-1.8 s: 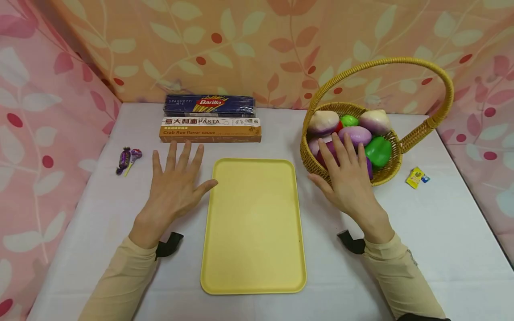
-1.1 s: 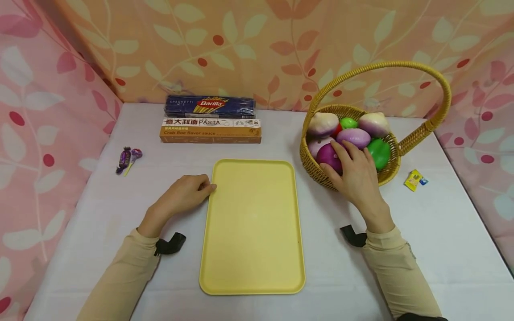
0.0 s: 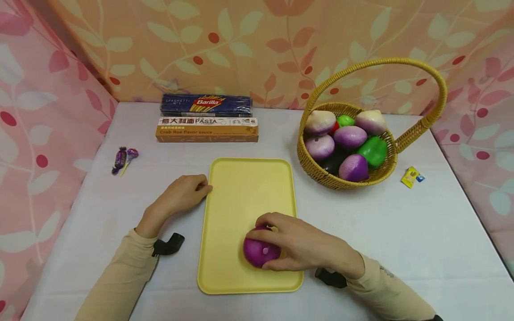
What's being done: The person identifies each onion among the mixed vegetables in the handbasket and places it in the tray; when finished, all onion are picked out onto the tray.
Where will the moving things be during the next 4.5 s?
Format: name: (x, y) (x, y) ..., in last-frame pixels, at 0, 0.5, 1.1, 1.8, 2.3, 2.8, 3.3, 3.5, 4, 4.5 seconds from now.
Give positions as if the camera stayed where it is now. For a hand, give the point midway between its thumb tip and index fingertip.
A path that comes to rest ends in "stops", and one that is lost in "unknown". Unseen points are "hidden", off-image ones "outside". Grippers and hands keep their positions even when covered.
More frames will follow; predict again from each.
magenta onion: (261, 248) (256, 268) stops
dark purple onion: (353, 169) (353, 169) (353, 169) (352, 169) (353, 165) (285, 205) (267, 228) stops
right hand: (254, 255) (250, 276) (254, 263) (353, 158) (352, 155) (282, 209) (266, 238) (263, 240) (264, 242) (311, 165)

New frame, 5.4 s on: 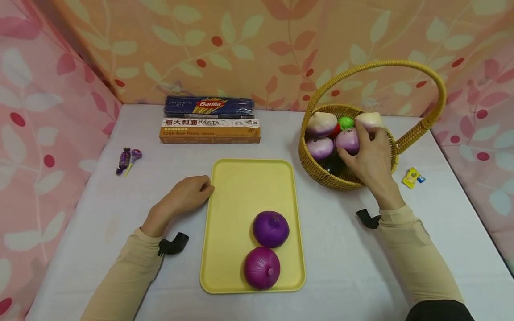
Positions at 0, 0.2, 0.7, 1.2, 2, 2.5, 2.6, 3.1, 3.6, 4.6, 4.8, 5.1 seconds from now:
light purple onion: (349, 141) (344, 141) (292, 178) (281, 190) (278, 191) (284, 193) stops
white-topped onion: (369, 122) (369, 122) (369, 122) (369, 122) (369, 122) (369, 122) (344, 138) (346, 138) (296, 156) (249, 181) stops
right hand: (349, 135) (344, 140) (291, 179) (281, 193) (282, 191) (339, 135) (343, 135) (345, 136) (292, 157) (248, 181) (249, 177) (276, 152)

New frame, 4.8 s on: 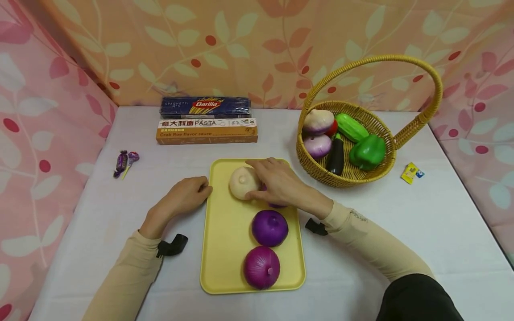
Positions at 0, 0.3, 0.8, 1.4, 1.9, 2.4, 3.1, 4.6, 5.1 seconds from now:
white-topped onion: (319, 121) (319, 121) (319, 121) (326, 120) (265, 181) (236, 212) (238, 210) stops
purple and white onion: (317, 145) (317, 145) (317, 145) (317, 145) (317, 145) (317, 145) (317, 145) (316, 147) (285, 163)
right hand: (246, 177) (272, 152) (317, 119) (327, 117) (267, 184) (238, 217) (239, 212) (316, 143) (288, 164)

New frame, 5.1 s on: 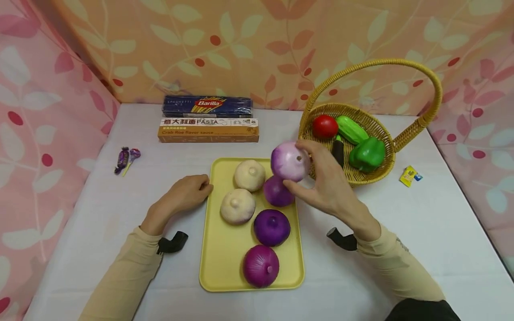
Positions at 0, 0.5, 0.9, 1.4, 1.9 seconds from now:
purple and white onion: (290, 161) (236, 239) (228, 258) (232, 258) (232, 262)
right hand: (291, 163) (238, 239) (229, 262) (232, 264) (228, 269)

